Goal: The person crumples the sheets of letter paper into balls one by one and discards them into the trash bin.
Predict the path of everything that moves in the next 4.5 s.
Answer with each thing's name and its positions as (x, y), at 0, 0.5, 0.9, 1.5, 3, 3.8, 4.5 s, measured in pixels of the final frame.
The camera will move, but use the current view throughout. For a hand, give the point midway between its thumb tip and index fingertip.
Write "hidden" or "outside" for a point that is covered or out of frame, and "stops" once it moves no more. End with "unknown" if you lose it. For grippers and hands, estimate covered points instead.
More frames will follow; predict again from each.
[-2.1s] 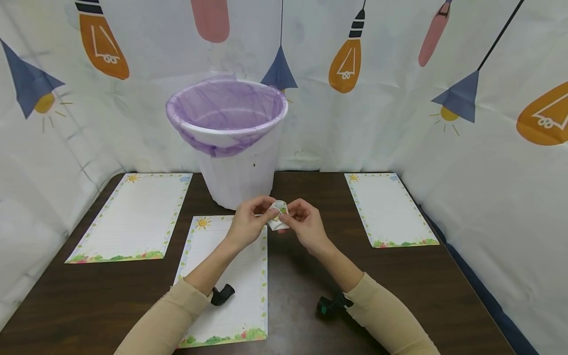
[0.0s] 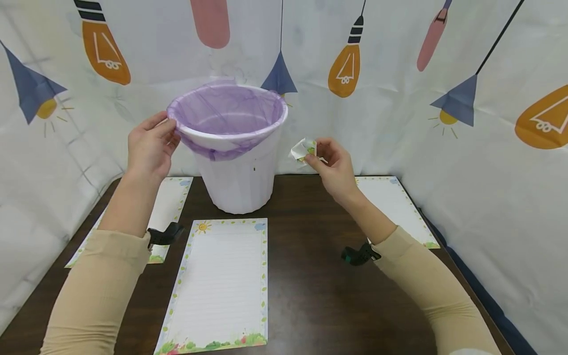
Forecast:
crumpled ball of letter paper: (303, 151) (301, 125) (289, 112) (267, 99) hidden hidden hidden
left hand: (162, 113) (165, 116) (164, 117) (164, 116) (167, 144) (186, 222) (202, 247)
right hand: (300, 151) (298, 124) (284, 110) (262, 93) (276, 185) (260, 222) (268, 221)

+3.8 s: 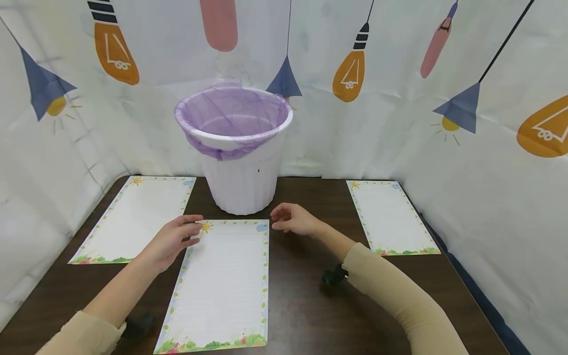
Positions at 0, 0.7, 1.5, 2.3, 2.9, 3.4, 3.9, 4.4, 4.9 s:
letter paper sheet with floral border: (223, 280) (226, 281) (259, 278) (271, 281) (271, 283) (273, 284) (272, 281) (275, 273) (279, 250)
left hand: (190, 221) (205, 247) (239, 242) (249, 243) (239, 249) (235, 249) (233, 270) (237, 260) (233, 264)
right hand: (263, 223) (271, 223) (287, 235) (295, 240) (296, 244) (294, 243) (295, 242) (296, 228) (310, 212)

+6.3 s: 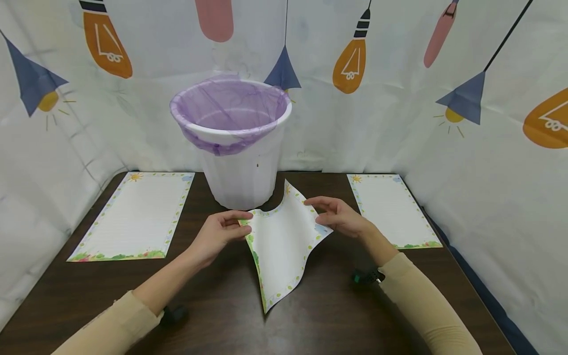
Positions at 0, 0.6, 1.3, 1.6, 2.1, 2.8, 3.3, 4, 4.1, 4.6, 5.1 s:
letter paper sheet with floral border: (282, 244) (283, 243) (280, 236) (280, 235) (281, 235) (278, 229) (278, 223) stops
left hand: (242, 225) (256, 217) (259, 209) (260, 206) (259, 203) (257, 203) (259, 200) (256, 199) stops
right hand: (304, 214) (289, 215) (278, 218) (275, 220) (273, 227) (281, 215) (282, 211) (284, 210) (284, 210) (286, 207) (290, 206)

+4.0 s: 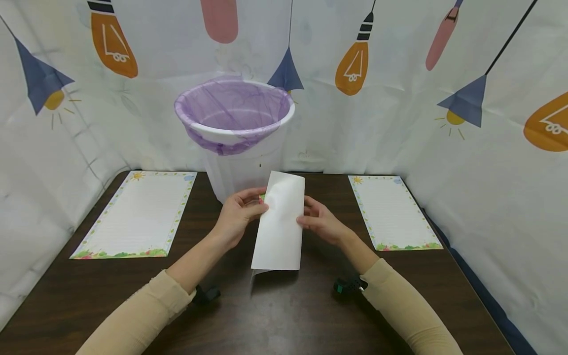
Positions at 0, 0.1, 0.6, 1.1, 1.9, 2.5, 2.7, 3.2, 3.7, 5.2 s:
letter paper sheet with floral border: (280, 221) (280, 220) (283, 220) (283, 220) (281, 221) (283, 222) (285, 223) (288, 223) (290, 225) (296, 234)
left hand: (258, 199) (257, 199) (255, 200) (254, 198) (247, 197) (243, 197) (245, 202) (250, 208) (256, 207) (270, 222)
right hand: (286, 210) (286, 210) (288, 207) (292, 206) (292, 205) (294, 202) (295, 201) stops

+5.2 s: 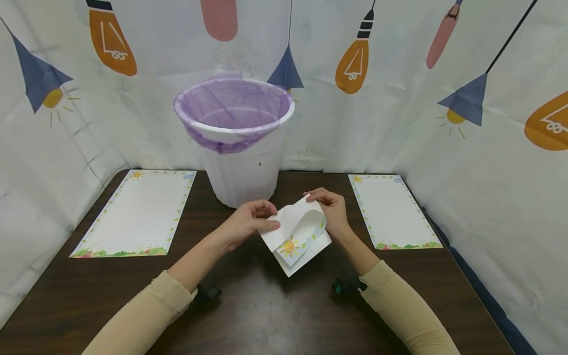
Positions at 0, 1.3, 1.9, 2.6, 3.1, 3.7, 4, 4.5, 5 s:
letter paper sheet with floral border: (296, 233) (285, 231) (284, 240) (282, 231) (283, 227) (281, 229) (282, 225) (282, 217) (281, 225)
left hand: (270, 221) (261, 219) (269, 225) (264, 216) (263, 215) (261, 219) (261, 212) (260, 202) (263, 208)
right hand: (299, 201) (284, 211) (280, 219) (281, 212) (287, 208) (284, 209) (283, 208) (280, 212) (280, 216)

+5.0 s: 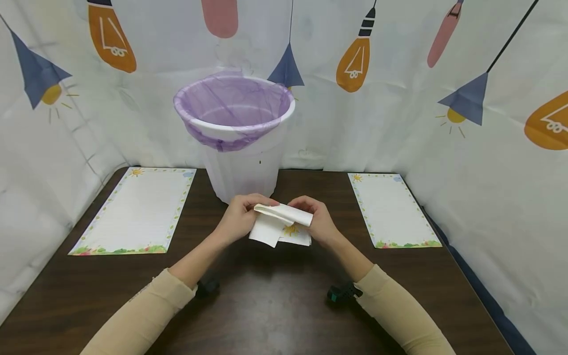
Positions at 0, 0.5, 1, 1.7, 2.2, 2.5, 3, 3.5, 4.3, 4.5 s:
letter paper sheet with floral border: (281, 224) (283, 221) (281, 209) (286, 212) (285, 218) (285, 221) (281, 208) (285, 210) (288, 208) (287, 205)
left hand: (263, 207) (263, 205) (260, 205) (262, 216) (268, 218) (269, 219) (262, 208) (265, 211) (266, 204) (264, 203)
right hand: (280, 214) (283, 210) (295, 195) (289, 196) (288, 199) (285, 201) (279, 210) (280, 205) (284, 203) (286, 199)

